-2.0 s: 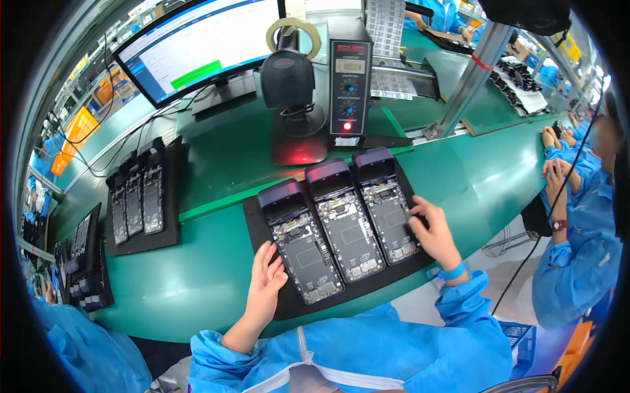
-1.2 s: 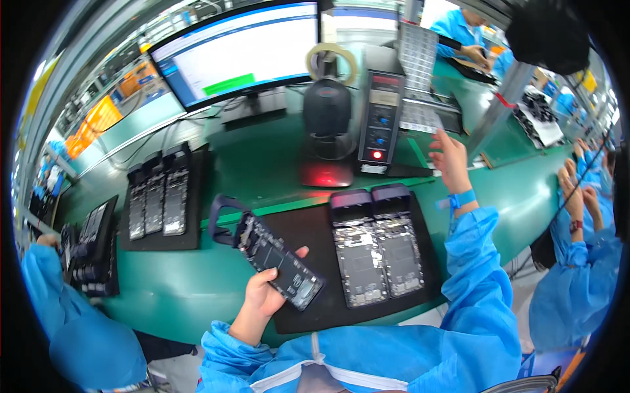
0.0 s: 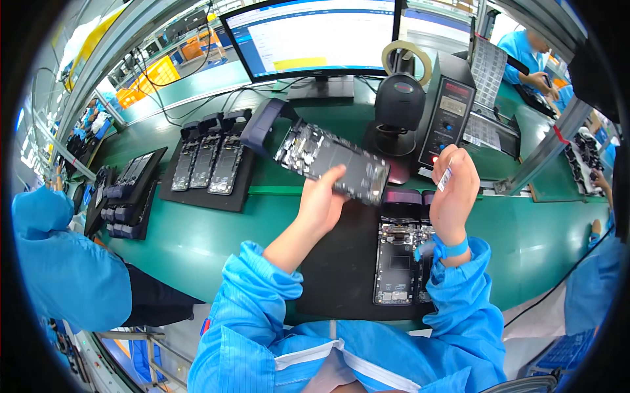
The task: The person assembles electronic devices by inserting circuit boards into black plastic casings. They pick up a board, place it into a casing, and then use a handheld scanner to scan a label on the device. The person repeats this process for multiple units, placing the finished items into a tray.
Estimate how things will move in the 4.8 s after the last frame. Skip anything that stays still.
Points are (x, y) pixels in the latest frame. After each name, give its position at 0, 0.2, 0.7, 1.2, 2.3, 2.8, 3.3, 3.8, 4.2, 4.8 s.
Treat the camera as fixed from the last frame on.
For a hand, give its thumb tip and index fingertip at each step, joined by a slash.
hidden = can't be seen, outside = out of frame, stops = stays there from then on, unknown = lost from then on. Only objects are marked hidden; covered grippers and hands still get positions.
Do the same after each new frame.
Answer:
open dark purple terminal with circuit board: (320, 155) (301, 190) (332, 221) (335, 233) (327, 246) stops
open dark purple terminal with circuit board: (396, 251) (396, 251) (396, 251) (396, 251) (396, 251) (370, 224) (328, 140) (382, 215) (379, 222) (374, 254)
small white barcode label: (445, 178) (410, 202) (368, 226) (348, 238) (332, 193) stops
small white barcode label: hidden hidden hidden hidden hidden (400, 135) (463, 165) (411, 227) (397, 232) (389, 193)
left hand: (341, 167)/(341, 155) (333, 220)/(331, 200) (338, 248)/(343, 227) (345, 251)/(335, 223) (390, 260)/(365, 229) (374, 243)/(381, 224) (336, 142)/(339, 136) (381, 237)/(384, 212) (384, 241)/(385, 218) (373, 264)/(358, 226)
right hand: (453, 159)/(451, 173) (391, 223)/(405, 195) (338, 247)/(351, 218) (332, 237)/(357, 202) (479, 141)/(473, 147) (413, 148)/(403, 148) (482, 142)/(466, 162) (401, 236)/(412, 215) (382, 247)/(402, 218) (497, 159)/(490, 160)

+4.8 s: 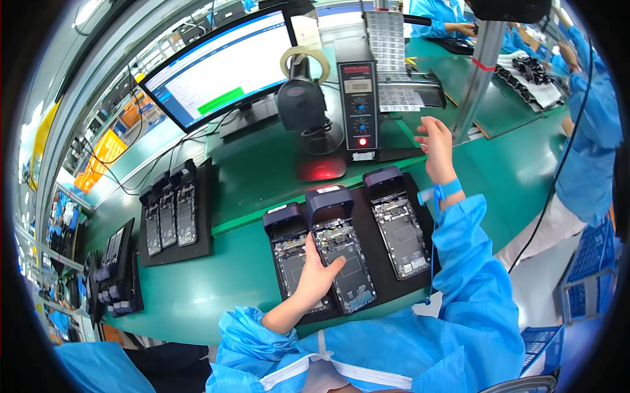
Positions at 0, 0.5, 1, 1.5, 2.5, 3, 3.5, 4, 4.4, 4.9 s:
open dark purple terminal with circuit board: (340, 251) (327, 227) stops
open dark purple terminal with circuit board: (396, 224) (396, 224) (392, 235) (305, 237) (300, 251) (306, 252) (308, 263) (284, 260) (417, 241) (419, 244)
small white barcode label: hidden (409, 113) (348, 177) (319, 135) (321, 266) (309, 259) (317, 278) (240, 258) (404, 186) (405, 189)
left hand: (341, 260)/(315, 230) (348, 273)/(322, 230) (376, 280)/(362, 237) (335, 259)/(334, 240) (322, 255)/(311, 218) (319, 260)/(300, 219) (322, 266)/(295, 226) (323, 294)/(311, 262) (302, 300)/(280, 275) (303, 301)/(282, 276)
right hand: (424, 116)/(419, 121) (411, 114)/(407, 121) (365, 206)/(357, 177) (326, 143)/(324, 143) (315, 308)/(317, 257) (305, 284)/(310, 250) (301, 301)/(318, 264) (339, 282)/(329, 251) (427, 250)/(433, 228) (429, 251)/(432, 229)

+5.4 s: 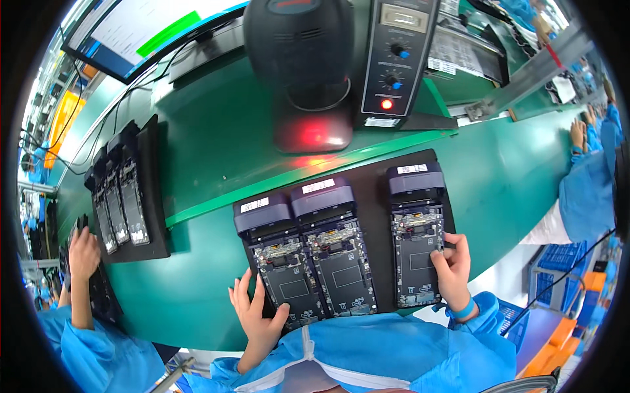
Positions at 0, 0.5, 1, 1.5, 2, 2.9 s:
open dark purple terminal with circuit board: (281, 265) (281, 265) (491, 202) (525, 172) (544, 173) hidden
open dark purple terminal with circuit board: (337, 251) (337, 251) (535, 224) (547, 178) (557, 179) hidden
open dark purple terminal with circuit board: (417, 236) (402, 218) (527, 193) (546, 165) (559, 164) hidden
black foam tray: (352, 246) (352, 246) (505, 206) (529, 173) (547, 175) hidden
small white barcode label: (411, 169) (399, 162) hidden hidden hidden hidden
left hand: (286, 306)/(262, 277) (302, 306)/(285, 275) (449, 257)/(455, 219) (430, 249)/(446, 228) (371, 308)/(385, 301) (232, 293)/(231, 289)
right hand: (435, 253)/(443, 236) (429, 246)/(441, 221) (455, 254)/(472, 230) (508, 214)/(513, 196) (530, 182)/(532, 169) unknown

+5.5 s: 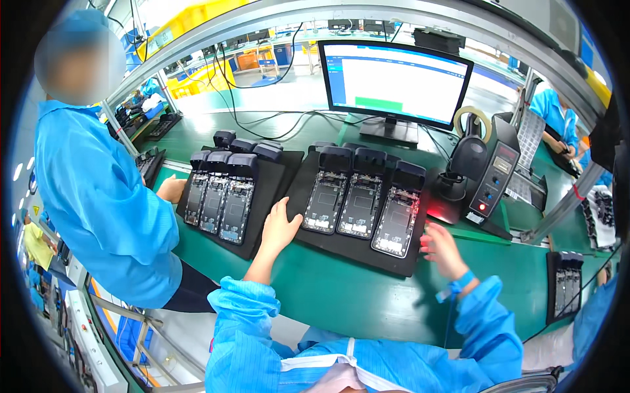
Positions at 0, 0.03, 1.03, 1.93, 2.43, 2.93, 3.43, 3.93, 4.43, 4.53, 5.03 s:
open dark purple terminal with circuit board: (327, 192) (327, 192) (318, 206) (436, 278) (435, 277) (419, 273) (407, 262) (409, 243) (404, 174) (403, 183) (431, 252)
open dark purple terminal with circuit board: (361, 195) (361, 195) (358, 208) (462, 277) stops
open dark purple terminal with circuit board: (399, 210) (399, 210) (398, 215) (490, 283) stops
black foam tray: (356, 211) (356, 211) (348, 225) (448, 293) (442, 288) stops
small white barcode label: hidden hidden hidden hidden hidden hidden hidden (450, 190) (492, 219) (487, 222) (467, 256)
left hand: (295, 217)/(282, 197) (295, 216)/(281, 196) (273, 217)/(274, 202) (394, 284)/(398, 257) (435, 292)/(432, 271) (413, 287)/(413, 266) (404, 285)/(413, 267) (414, 260)/(419, 248) (414, 179)/(414, 176) (415, 191)/(413, 182) (421, 272)/(422, 249)
right hand: (427, 230)/(427, 225) (420, 229)/(422, 225) (413, 216)/(421, 210) (500, 293)/(506, 282) (491, 288)/(503, 269) (489, 283)/(502, 262) (512, 191)/(505, 196) (455, 199)/(449, 196) (501, 207)/(496, 214) (490, 213)/(491, 219) (459, 268)/(469, 255)

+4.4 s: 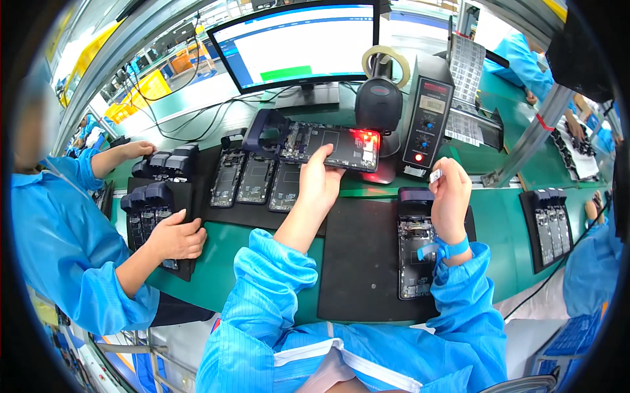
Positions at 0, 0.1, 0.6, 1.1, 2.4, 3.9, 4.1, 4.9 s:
open dark purple terminal with circuit board: (315, 142) (311, 154) (361, 228) (354, 243) (372, 249) stops
open dark purple terminal with circuit board: (415, 244) (415, 244) (415, 244) (415, 244) (407, 245) (431, 241) (431, 246) (427, 258)
small white barcode label: (435, 176) (424, 183) (387, 239) (357, 249) hidden (373, 197) stops
small white barcode label: hidden hidden hidden hidden (469, 140) (459, 260) (459, 261) (475, 260)
left hand: (329, 145)/(330, 141) (329, 159)/(328, 149) (358, 251)/(353, 225) (360, 260)/(355, 233) (411, 271)/(413, 244) (416, 261)/(426, 230) (420, 262)/(430, 235) (416, 287)/(414, 261)
right hand: (445, 158)/(438, 170) (425, 171)/(429, 178) (369, 260)/(383, 241) (391, 228)/(410, 214) (482, 138)/(474, 149) (451, 267)/(465, 252) (451, 267)/(469, 250) (485, 256)/(489, 221)

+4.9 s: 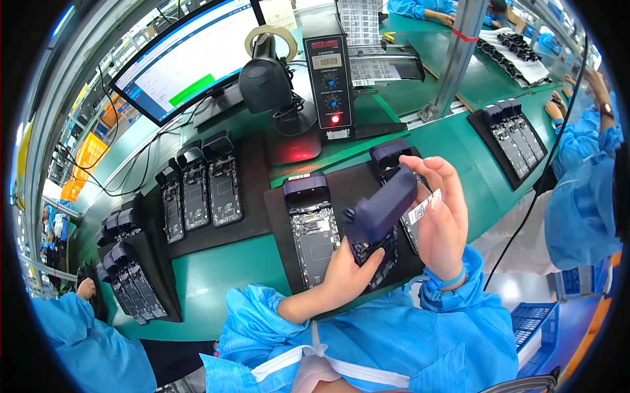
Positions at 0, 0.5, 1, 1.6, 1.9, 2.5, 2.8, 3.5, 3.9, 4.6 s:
open dark purple terminal with circuit board: (381, 218) (388, 225) (372, 227) (367, 231) stops
open dark purple terminal with circuit board: (399, 172) (399, 172) (399, 172) (312, 205) (260, 243) (221, 231) (217, 151) (262, 227) (261, 227) (209, 248)
small white barcode label: (424, 206) (404, 221) (360, 163) (348, 167) stops
small white barcode label: hidden hidden hidden hidden (371, 81) (285, 117) (325, 119) (288, 248) (281, 234) (212, 238)
left hand: (379, 252)/(367, 226) (379, 261)/(374, 230) (375, 231)/(369, 207) (350, 233)/(353, 210) (285, 249)/(285, 231) (257, 233)/(254, 215) (239, 145)/(242, 140) (293, 225)/(274, 194) (289, 228)/(269, 198) (300, 262)/(286, 226)
right hand: (429, 200)/(424, 158) (407, 233)/(412, 186) (410, 227)/(421, 190) (370, 248)/(361, 207) (380, 78)/(381, 85) (295, 127)/(291, 128) (329, 96)/(333, 118) (291, 281)/(288, 230) (275, 259)/(278, 221) (304, 256)/(286, 205)

